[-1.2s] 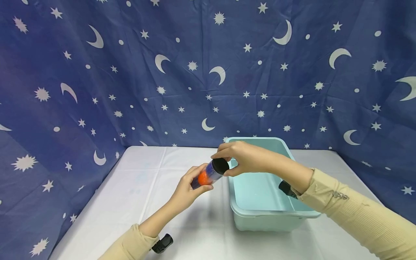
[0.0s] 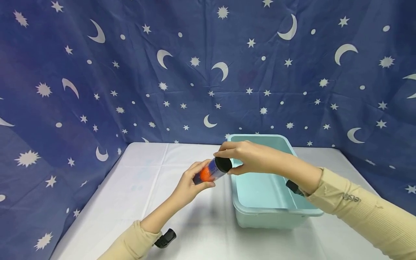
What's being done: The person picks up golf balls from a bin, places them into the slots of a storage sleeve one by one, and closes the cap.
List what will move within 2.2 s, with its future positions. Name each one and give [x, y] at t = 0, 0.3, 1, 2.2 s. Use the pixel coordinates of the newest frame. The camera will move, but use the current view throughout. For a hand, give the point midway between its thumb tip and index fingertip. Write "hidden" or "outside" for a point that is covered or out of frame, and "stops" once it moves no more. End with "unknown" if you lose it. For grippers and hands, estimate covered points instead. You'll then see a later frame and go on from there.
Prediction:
clear golf ball tube with orange ball inside: [209, 173] [209, 175] [212, 172] [200, 180]
black round cap: [224, 163] [224, 167] [223, 162] [196, 165]
left hand: [214, 172] [213, 174] [217, 173] [201, 174]
right hand: [222, 167] [222, 169] [221, 164] [272, 159]

